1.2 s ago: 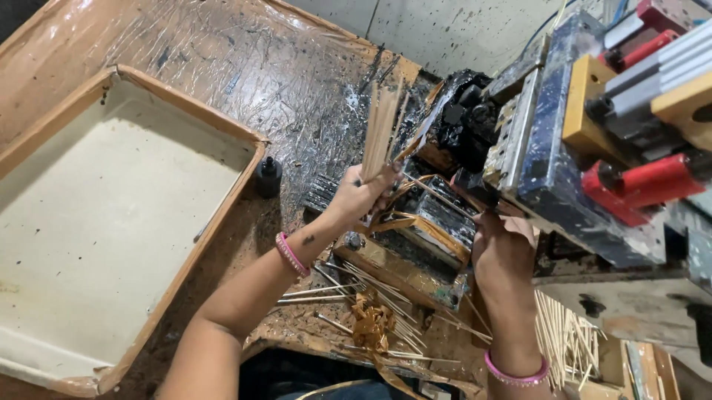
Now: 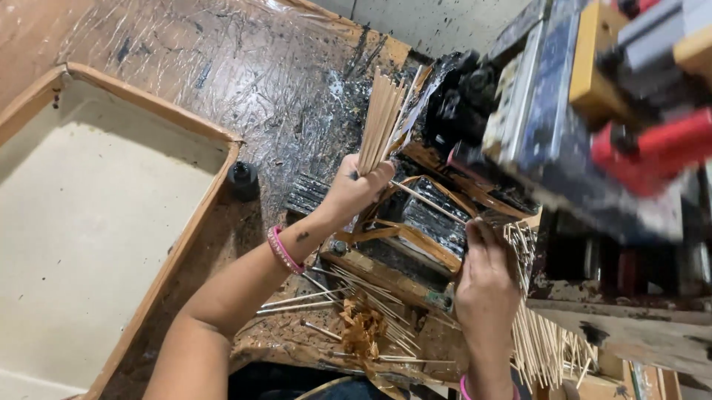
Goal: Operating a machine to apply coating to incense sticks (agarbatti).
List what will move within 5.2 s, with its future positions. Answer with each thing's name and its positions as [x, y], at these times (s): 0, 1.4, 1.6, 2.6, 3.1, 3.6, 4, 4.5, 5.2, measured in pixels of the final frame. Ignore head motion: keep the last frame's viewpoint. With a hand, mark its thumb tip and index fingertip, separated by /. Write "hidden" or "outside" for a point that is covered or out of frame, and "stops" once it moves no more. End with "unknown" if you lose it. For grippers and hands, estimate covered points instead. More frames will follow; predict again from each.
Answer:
bundle of wooden sticks: [380, 126] [398, 247] [370, 130] [318, 225] [397, 340] [382, 121] [392, 127] [322, 188] [379, 191]
single wooden stick: hidden [451, 296] [435, 211] [465, 263] hidden hidden hidden hidden hidden
single wooden stick: hidden hidden hidden hidden [450, 335] [437, 207] [421, 195] [510, 286] hidden
left hand: [389, 169]/[383, 186] [394, 276]/[399, 278] [389, 181]/[382, 195] [326, 234]/[335, 221] [395, 328]/[402, 313] [392, 169]/[387, 185] [401, 177]/[394, 187] [341, 212]/[351, 205] [376, 225]/[368, 235]
right hand: [466, 250]/[469, 228] [497, 323]/[498, 311] [482, 261]/[475, 235] [514, 308]/[522, 298] [480, 342]/[479, 321] [481, 248]/[476, 223] [483, 257]/[490, 229] [534, 333]/[543, 318] [467, 294]/[458, 279]

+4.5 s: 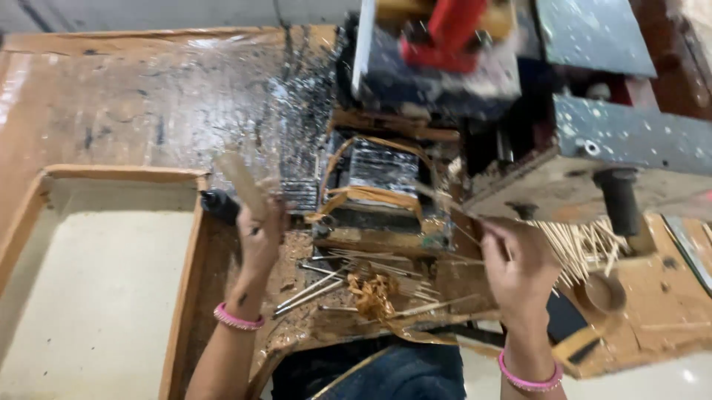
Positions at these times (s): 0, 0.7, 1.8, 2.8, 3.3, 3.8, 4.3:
bundle of wooden sticks: [245, 187] [295, 167] [237, 238] [265, 96] [301, 95] [232, 213] [331, 211]
single wooden stick: hidden [350, 208] [442, 197] hidden hidden hidden hidden
single wooden stick: hidden hidden hidden [356, 146] [349, 150] [447, 257] hidden
left hand: [271, 200]/[281, 190] [305, 198]/[304, 210] [264, 237]/[266, 227] [304, 136]/[301, 149] [317, 138]/[318, 156] [267, 223]/[278, 228] [330, 234]/[336, 242]
right hand: [482, 234]/[485, 217] [398, 224]/[382, 214] [474, 225]/[475, 210] [407, 175]/[398, 152] [427, 168]/[409, 142] [480, 284]/[474, 269] [434, 240]/[432, 231]

